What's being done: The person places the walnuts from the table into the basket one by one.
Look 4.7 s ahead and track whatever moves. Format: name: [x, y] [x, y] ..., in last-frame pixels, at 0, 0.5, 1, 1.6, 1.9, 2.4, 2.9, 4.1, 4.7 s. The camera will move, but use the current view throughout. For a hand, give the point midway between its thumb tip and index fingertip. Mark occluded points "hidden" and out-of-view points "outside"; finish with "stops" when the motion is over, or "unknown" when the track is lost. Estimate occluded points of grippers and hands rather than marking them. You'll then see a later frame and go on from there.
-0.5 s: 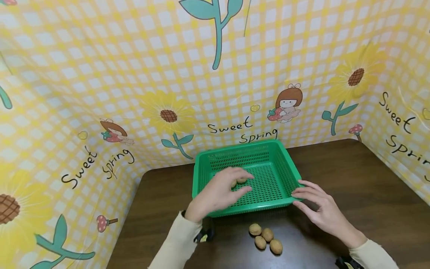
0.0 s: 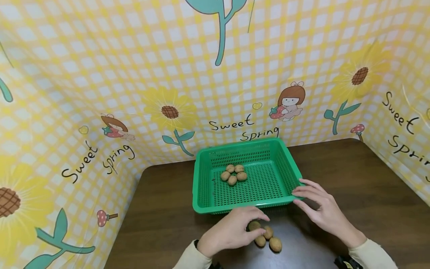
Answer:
brown walnut: [254, 226] [254, 229] [250, 231] [247, 227] [252, 220] [239, 165] [241, 148] [246, 168] [248, 169]
left hand: [260, 224] [254, 228] [248, 227] [246, 227] [248, 219] [235, 168] [237, 148] [243, 166] [242, 165]

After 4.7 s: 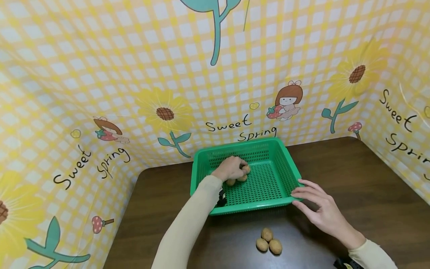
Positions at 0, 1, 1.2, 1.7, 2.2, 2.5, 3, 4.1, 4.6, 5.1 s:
brown walnut: [262, 244] [262, 244] [262, 244] [262, 244] [263, 245] [262, 245] [261, 245] [246, 174] [231, 163] [227, 167]
left hand: [240, 166] [252, 159] [261, 178] [264, 225] [260, 240] [259, 243] [258, 245] [242, 177] [227, 162] [227, 169]

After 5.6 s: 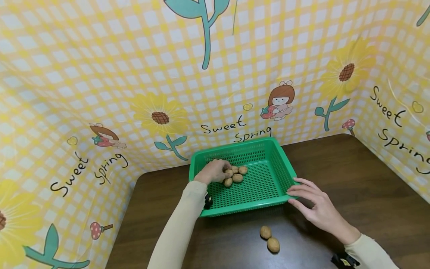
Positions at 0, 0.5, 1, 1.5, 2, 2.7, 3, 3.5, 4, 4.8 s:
brown walnut: [273, 245] [273, 245] [273, 245] [273, 245] [273, 245] [276, 252] [277, 253] [273, 237] [264, 204] [242, 161]
left hand: [224, 171] [224, 168] [220, 156] [246, 186] [272, 241] [273, 253] [273, 253] [269, 238] [258, 203] [237, 160]

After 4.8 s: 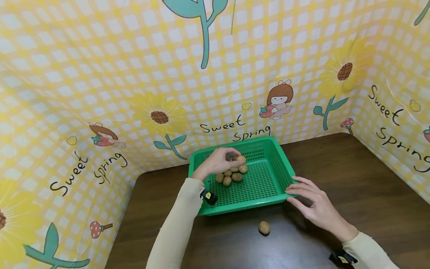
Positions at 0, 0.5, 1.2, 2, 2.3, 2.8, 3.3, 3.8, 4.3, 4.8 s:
brown walnut: [241, 160] [245, 170] [244, 175] stops
left hand: [236, 159] [240, 168] [236, 176] [236, 176] [236, 174] [249, 166] [271, 223] [263, 227] stops

